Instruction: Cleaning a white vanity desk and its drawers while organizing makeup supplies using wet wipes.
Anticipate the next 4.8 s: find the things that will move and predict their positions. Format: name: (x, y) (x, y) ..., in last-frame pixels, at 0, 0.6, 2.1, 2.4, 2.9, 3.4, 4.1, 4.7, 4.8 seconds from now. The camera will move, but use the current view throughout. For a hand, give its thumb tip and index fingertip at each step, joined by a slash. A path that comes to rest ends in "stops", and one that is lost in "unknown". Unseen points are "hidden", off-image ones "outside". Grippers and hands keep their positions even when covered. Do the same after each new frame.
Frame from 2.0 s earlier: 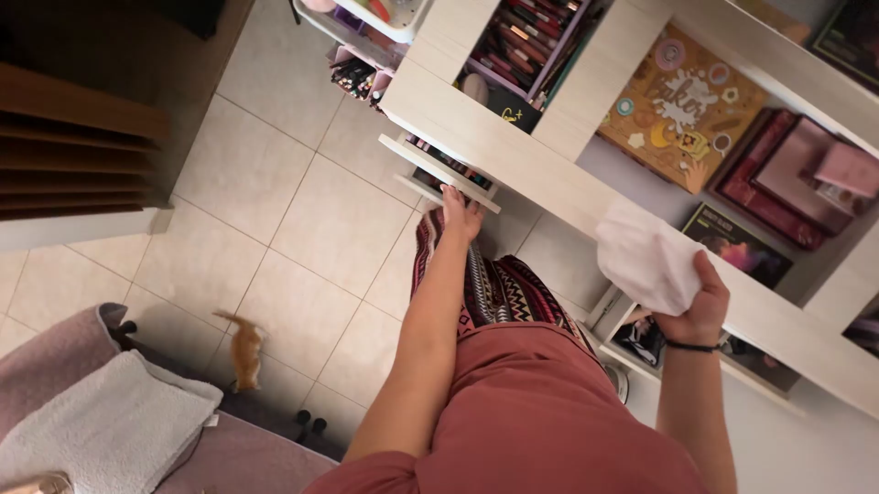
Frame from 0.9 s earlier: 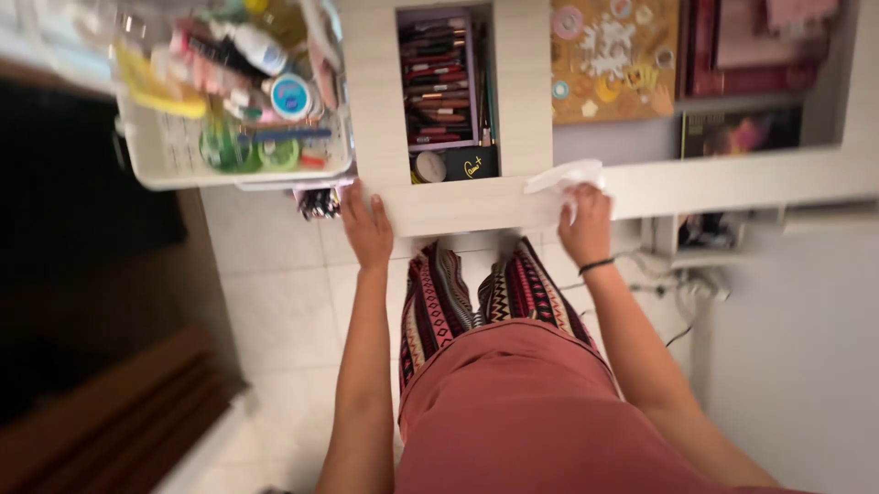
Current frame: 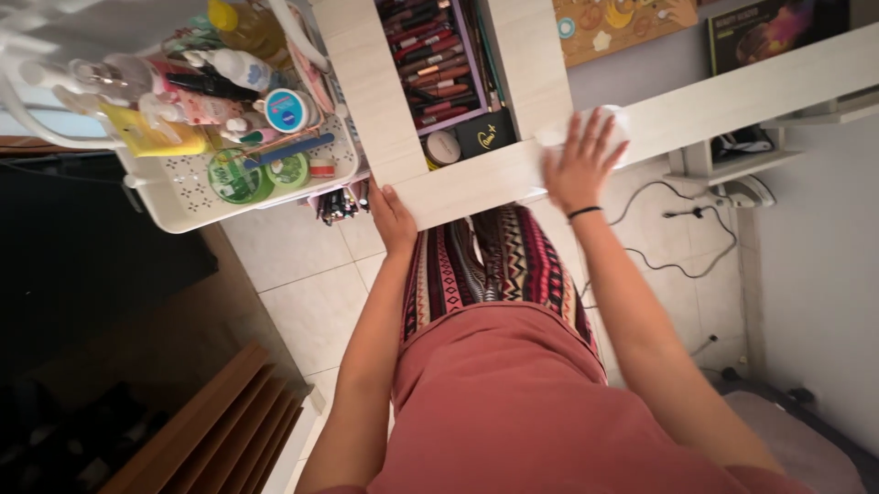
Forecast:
white wet wipe: (584, 140) (576, 146) outside (405, 132) (662, 135) (524, 171) (453, 177) (503, 167) (517, 161)
left hand: (388, 188)/(372, 171) (387, 187)/(374, 170) (382, 190)/(371, 176) (342, 198)/(357, 185) (385, 187)/(379, 163) (381, 199)/(368, 173) (408, 190)/(395, 162) (522, 205)/(531, 184) (531, 195)/(537, 180)
right hand: (547, 147)/(580, 111) (541, 142)/(570, 110) (308, 2)/outside (361, 175)/(354, 125) (601, 138)/(650, 108) (449, 211)/(479, 154) (428, 224)/(425, 176) (521, 151)/(523, 128) (532, 138)/(542, 127)

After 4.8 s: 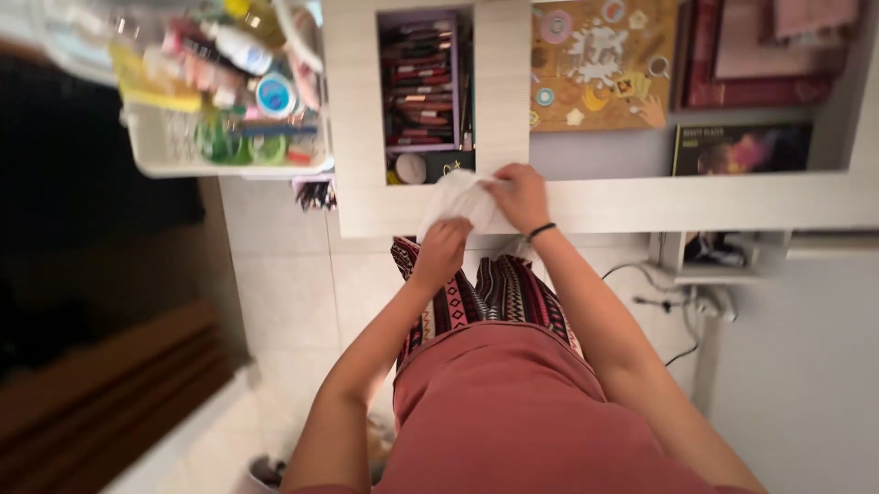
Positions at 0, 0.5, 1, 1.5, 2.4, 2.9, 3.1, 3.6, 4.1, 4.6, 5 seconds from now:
white wet wipe: (460, 203) (498, 185) (533, 38) (656, 0) outside (783, 205) (599, 197) (474, 193) (829, 184) outside outside
left hand: (463, 237)/(470, 225) (514, 198)/(521, 163) (551, 2)/outside outside outside (773, 224)/(806, 202) (604, 228)/(619, 201) (511, 201)/(491, 173) (834, 218)/(855, 176) outside outside
right hand: (481, 187)/(492, 179) (630, 182)/(647, 168) (724, 229)/(720, 224) (751, 245)/(733, 238) (877, 274)/(837, 247) outside/(854, 245) (844, 232)/(786, 210) (798, 226)/(739, 207) outside/(869, 309) outside outside

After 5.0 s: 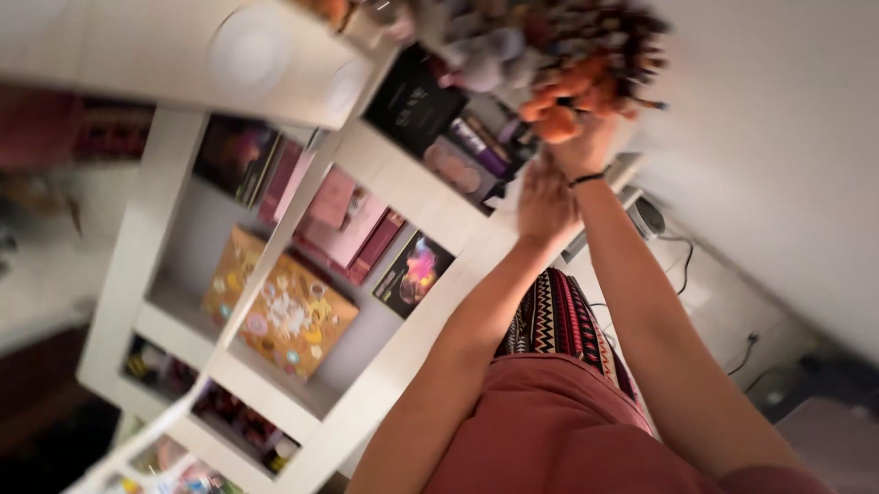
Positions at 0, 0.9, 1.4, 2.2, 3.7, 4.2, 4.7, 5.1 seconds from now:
white wet wipe: (522, 189) (505, 167) (526, 165) hidden hidden (421, 332) outside outside
white cup of orange and small dark brushes: (591, 75) (411, 175) (341, 175) stops
white ribbed cup of gray fluffy brushes: (483, 48) (483, 48) (483, 48) (520, 148) (401, 213) stops
white basket of brushes with pink tops: hidden hidden hidden hidden outside (567, 273) (334, 400) (247, 399)
left hand: (578, 191)/(564, 153) (569, 176)/(556, 140) (576, 184)/(565, 146) (596, 176)/(582, 138) (598, 105)/(574, 69) (491, 269)/(463, 243) (343, 411)/(313, 415) (323, 434)/(298, 435)
right hand: (547, 112)/(573, 93) (441, 192)/(410, 163) (408, 185)/(425, 132) (476, 189)/(501, 135) (509, 65)/outside (555, 322)/(573, 254) (354, 447)/(324, 397) (260, 440)/(245, 400)

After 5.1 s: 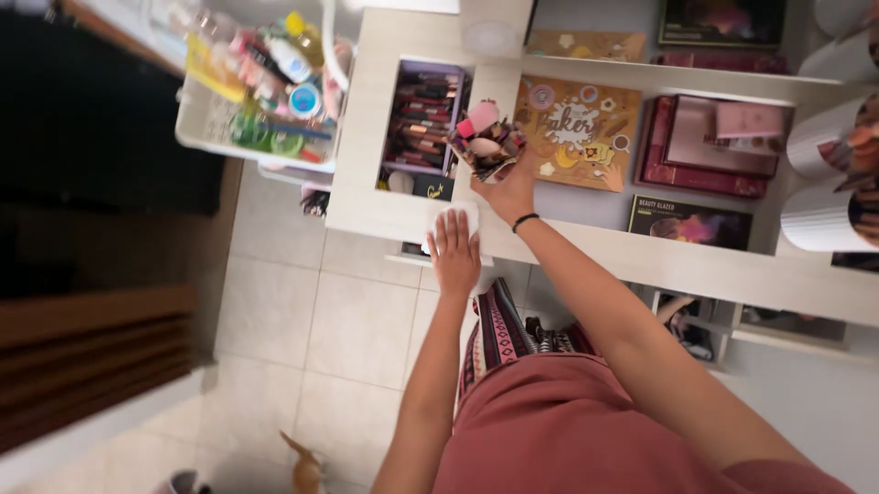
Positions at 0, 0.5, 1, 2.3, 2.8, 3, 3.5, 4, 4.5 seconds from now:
white wet wipe: (455, 226) (590, 240) outside outside outside stops
white basket of brushes with pink tops: (488, 141) (469, 139) stops
clear pink bottle with white cap: outside outside outside outside outside outside outside outside (688, 317)
left hand: (477, 237)/(461, 211) (544, 197)/(603, 207) (871, 317)/(858, 336) (866, 330)/(865, 326) outside outside outside outside (694, 321)/(656, 297)
right hand: (470, 176)/(512, 141) (668, 241)/(616, 222) outside outside outside outside outside outside outside

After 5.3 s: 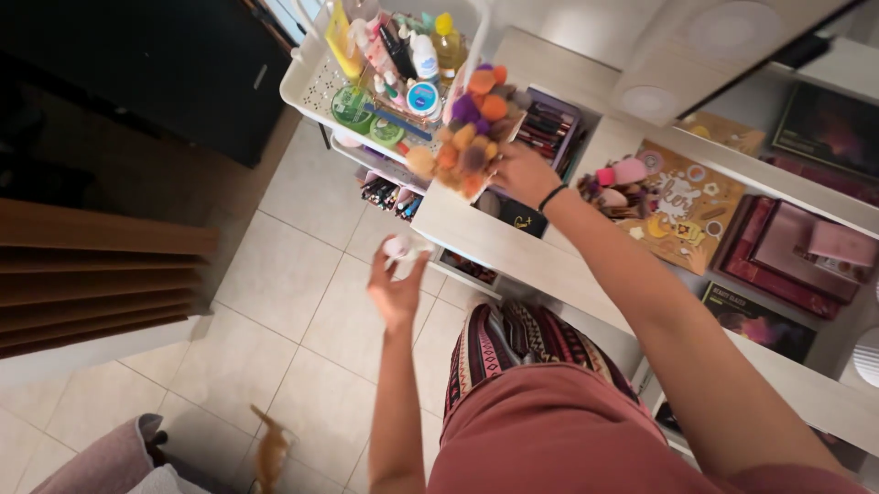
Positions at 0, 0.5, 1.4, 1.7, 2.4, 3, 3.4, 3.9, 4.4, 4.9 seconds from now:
white wet wipe: outside outside outside outside outside outside outside outside (779, 379) outside
clear pink bottle with white cap: (401, 255) (444, 207) hidden hidden hidden hidden hidden (458, 207) stops
white basket of orange and purple brushes: (471, 134) (476, 121) (478, 159) stops
left hand: (424, 252)/(392, 236) (461, 213)/(437, 187) (693, 412)/(696, 402) outside (872, 470)/(868, 466) outside outside outside outside (791, 488)/(783, 478)
right hand: (490, 181)/(491, 171) (502, 162)/(494, 145) outside/(819, 483) outside outside outside outside outside (743, 406)/(765, 371) (861, 426)/outside

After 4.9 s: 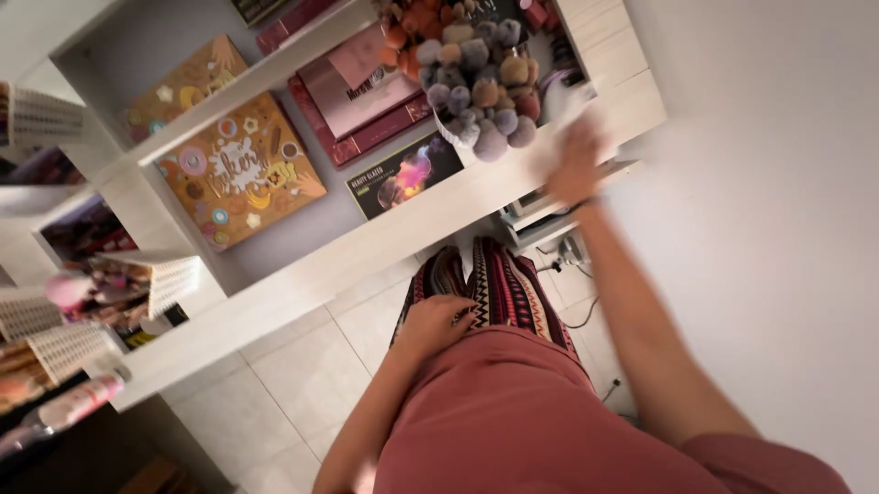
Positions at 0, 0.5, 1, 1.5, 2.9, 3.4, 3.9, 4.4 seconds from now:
white wet wipe: (566, 121) (585, 121) (607, 127) (461, 196) (224, 320) (424, 198) (626, 101) (545, 164)
left hand: (472, 316)/(472, 307) (461, 319)/(462, 304) (489, 309)/(493, 294) (502, 257)/(495, 248) (270, 325)/(241, 302) (460, 230)/(449, 193) (634, 149)/(646, 100) (539, 208)/(559, 172)
right hand: (524, 173)/(555, 133) (520, 183)/(548, 135) (569, 150)/(601, 107) (451, 254)/(456, 195) (288, 326)/(282, 305) (460, 270)/(456, 251) (588, 290)/(587, 274) (540, 250)/(536, 235)

